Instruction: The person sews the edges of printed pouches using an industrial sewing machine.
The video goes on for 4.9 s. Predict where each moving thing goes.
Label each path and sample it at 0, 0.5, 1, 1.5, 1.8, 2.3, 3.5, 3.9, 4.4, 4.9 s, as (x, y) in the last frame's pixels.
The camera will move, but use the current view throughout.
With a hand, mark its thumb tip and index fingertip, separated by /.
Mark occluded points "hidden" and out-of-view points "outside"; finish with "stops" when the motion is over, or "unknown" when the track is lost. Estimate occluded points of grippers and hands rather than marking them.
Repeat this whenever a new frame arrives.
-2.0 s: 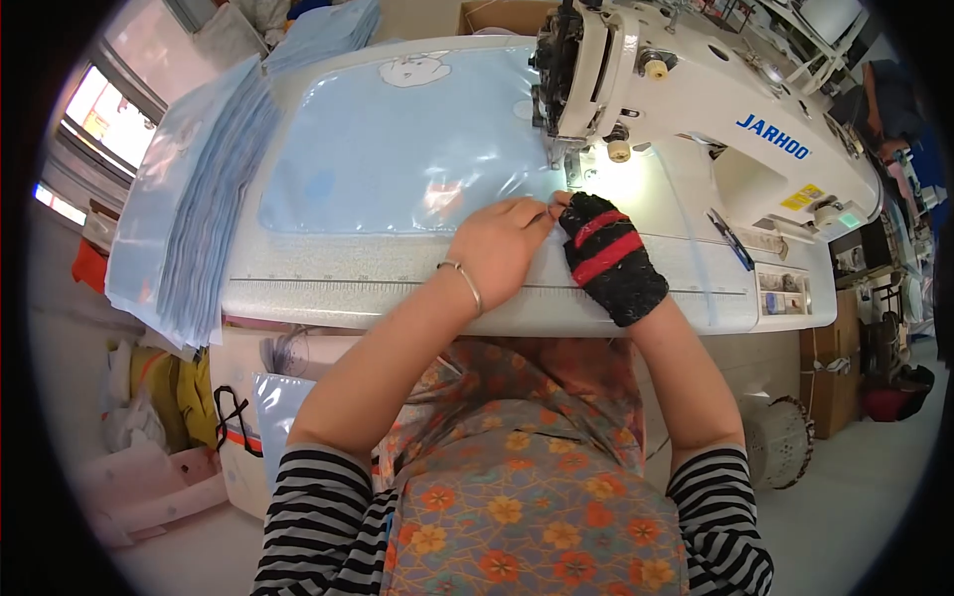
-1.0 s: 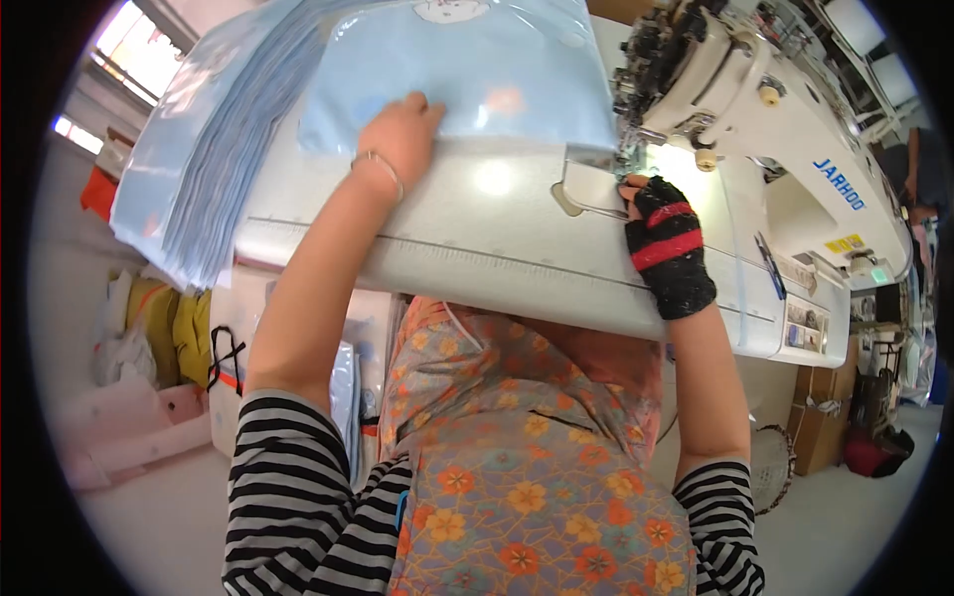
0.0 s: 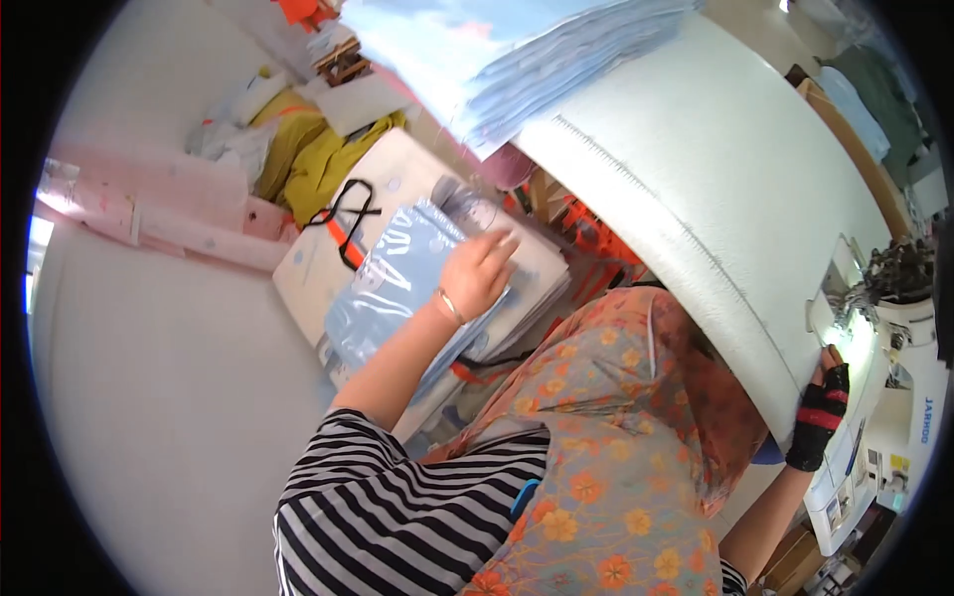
light blue printed pouch: (462, 30) outside (597, 43) (705, 282) (699, 280) (700, 279) (704, 279) (693, 303) (693, 295) (686, 299)
left hand: (501, 271)/(509, 245) (538, 3)/(510, 4) (693, 135)/(710, 133) (795, 308)/(793, 293) (811, 234)/(808, 220) (809, 222)/(803, 213) (815, 254)/(820, 235) (794, 342)/(818, 312) (808, 328)/(826, 299) (757, 212)/(755, 184)
right hand: (824, 368)/(826, 351) (812, 364)/(816, 346) (808, 368)/(812, 348) (758, 403)/(761, 376) (758, 402)/(765, 379) (749, 402)/(758, 375) (753, 383)/(763, 368) (804, 374)/(807, 357) (802, 379)/(811, 359) (711, 425)/(721, 393)

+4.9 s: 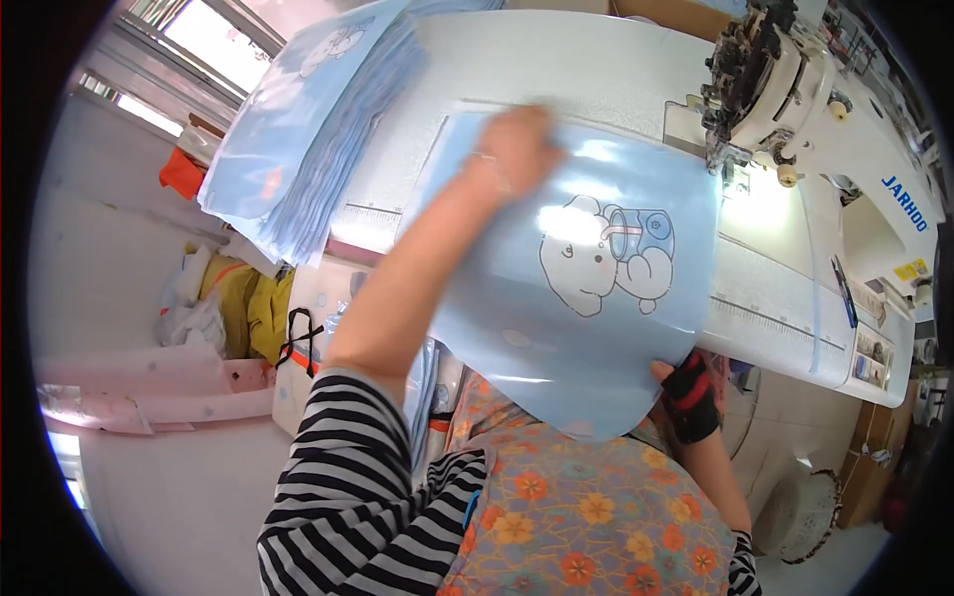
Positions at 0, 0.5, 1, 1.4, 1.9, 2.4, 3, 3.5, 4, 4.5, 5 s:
light blue printed pouch: (555, 271) (562, 272) (557, 260) (579, 225) (570, 220) (580, 241) (565, 245) (560, 241) (569, 237) (566, 230) (577, 232)
left hand: (561, 153)/(547, 130) (608, 178)/(620, 139) (688, 234)/(695, 197) (676, 228)/(687, 189) (602, 354)/(637, 292) (577, 373)/(614, 333) (522, 349)/(555, 319) (461, 319)/(477, 285) (460, 139)/(440, 129) (454, 113)/(445, 110) (478, 138)/(467, 118)
right hand: (652, 367)/(654, 330) (616, 383)/(617, 351) (618, 369)/(611, 352) (615, 346)/(617, 328) (609, 338)/(617, 321) (654, 359)/(643, 334) (682, 333)/(668, 312) (685, 330)/(671, 316) (693, 335)/(683, 321) (687, 337)/(675, 326) (679, 343)/(669, 327)

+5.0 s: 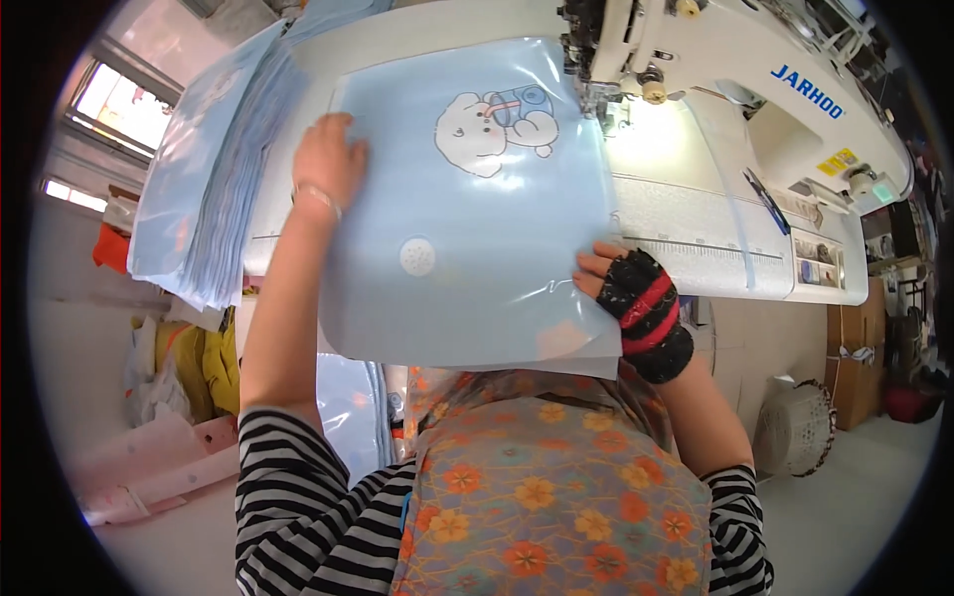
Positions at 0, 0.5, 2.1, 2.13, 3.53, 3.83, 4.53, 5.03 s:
light blue printed pouch: (470, 212) (468, 202) (455, 187) (458, 188) (472, 137) (466, 100) (436, 123) (427, 199)
left hand: (363, 145)/(351, 128) (412, 171)/(400, 139) (467, 317)/(488, 251) (461, 312)/(484, 251) (363, 227)/(386, 199) (367, 181)/(391, 158) (413, 238)/(420, 216) (523, 325)/(528, 304)
right hand: (599, 296)/(583, 282) (586, 301)/(569, 262) (614, 301)/(581, 284) (622, 298)/(588, 278) (570, 279)/(580, 215) (564, 236)/(571, 174) (569, 203)/(572, 140) (599, 192)/(575, 154)

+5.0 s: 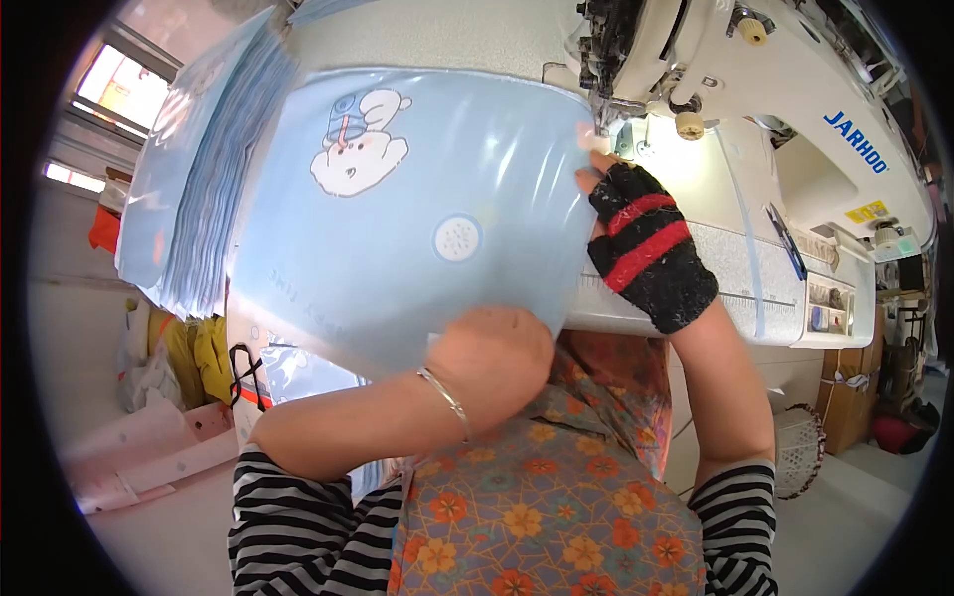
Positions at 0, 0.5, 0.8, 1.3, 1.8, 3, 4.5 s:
light blue printed pouch: (414, 216) (439, 219) (434, 231) (436, 227) (436, 226) (436, 190) (414, 150)
left hand: (512, 360)/(519, 338) (565, 378)/(557, 337) (558, 259)/(571, 201) (543, 312)/(567, 253) (513, 395)/(542, 322) (333, 299)/(347, 250) (385, 293)/(399, 254)
right hand: (608, 216)/(585, 172) (600, 342)/(576, 308) (603, 360)/(600, 332) (550, 365)/(548, 336) (563, 363)/(552, 343) (599, 305)/(582, 267) (577, 226)/(588, 162)

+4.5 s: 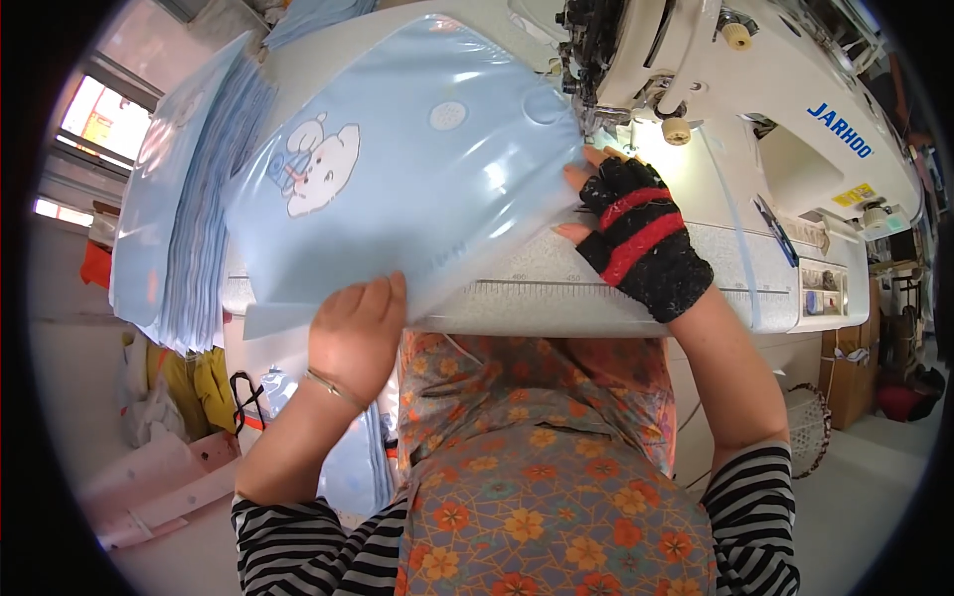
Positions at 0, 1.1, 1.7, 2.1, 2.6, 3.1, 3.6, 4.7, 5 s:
light blue printed pouch: (402, 171) (441, 248) (442, 266) (440, 273) (449, 271) (449, 246) (445, 195) stops
left hand: (385, 316)/(396, 276) (508, 440)/(517, 404) (287, 337)/(292, 325) (305, 333)/(310, 328) (303, 342)/(289, 316) (303, 320)/(283, 283) (306, 257)/(301, 235) (308, 309)/(318, 283) (301, 313)/(311, 292)
right hand: (569, 234)/(575, 170) (591, 219)/(593, 178) (614, 231)/(578, 212) (626, 242)/(605, 225) (608, 227)/(581, 204) (616, 230)/(586, 208) (625, 212)/(596, 188) (625, 309)/(616, 310) (618, 322)/(601, 315)

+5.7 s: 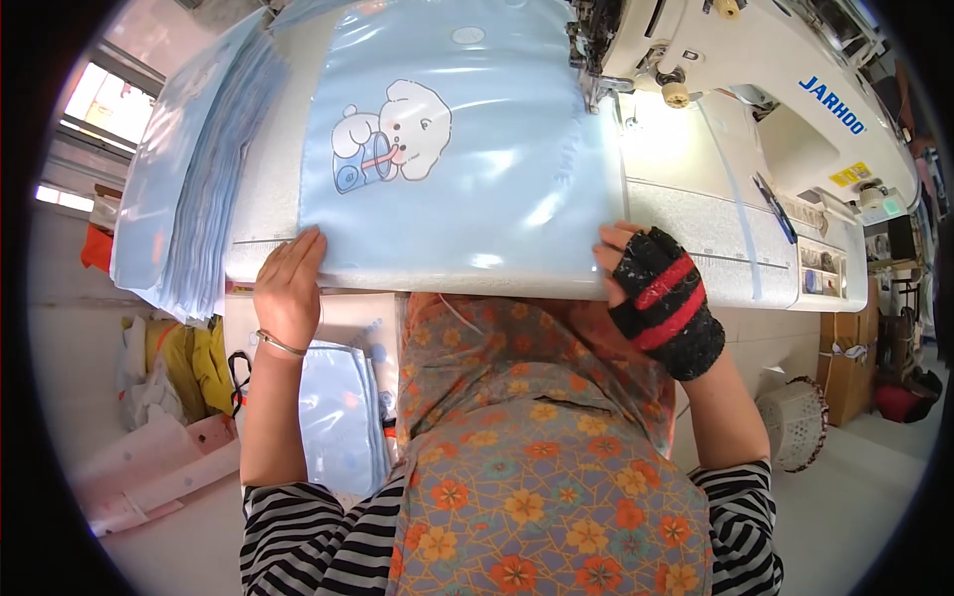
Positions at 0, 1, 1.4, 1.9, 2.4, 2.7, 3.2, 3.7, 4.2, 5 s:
light blue printed pouch: (459, 146) (452, 63) (430, 80) (417, 219) (417, 243) (420, 238) (415, 211) (395, 221) (420, 218) (412, 219)
left hand: (301, 263)/(318, 238) (311, 161)/(334, 137) (318, 210)/(333, 186) (498, 414)/(501, 395) (590, 156)/(588, 121) (591, 165)/(589, 119) (595, 255)/(600, 196) (581, 259)/(591, 203) (581, 221)/(588, 173) (600, 181)/(590, 126)
right hand: (620, 280)/(603, 255) (592, 198)/(592, 149) (597, 189)/(597, 157) (543, 337)/(517, 317) (556, 341)/(537, 335) (563, 332)/(543, 321) (605, 336)/(600, 319) (562, 360)/(562, 367) (558, 329)/(546, 333) (565, 330)/(551, 311)

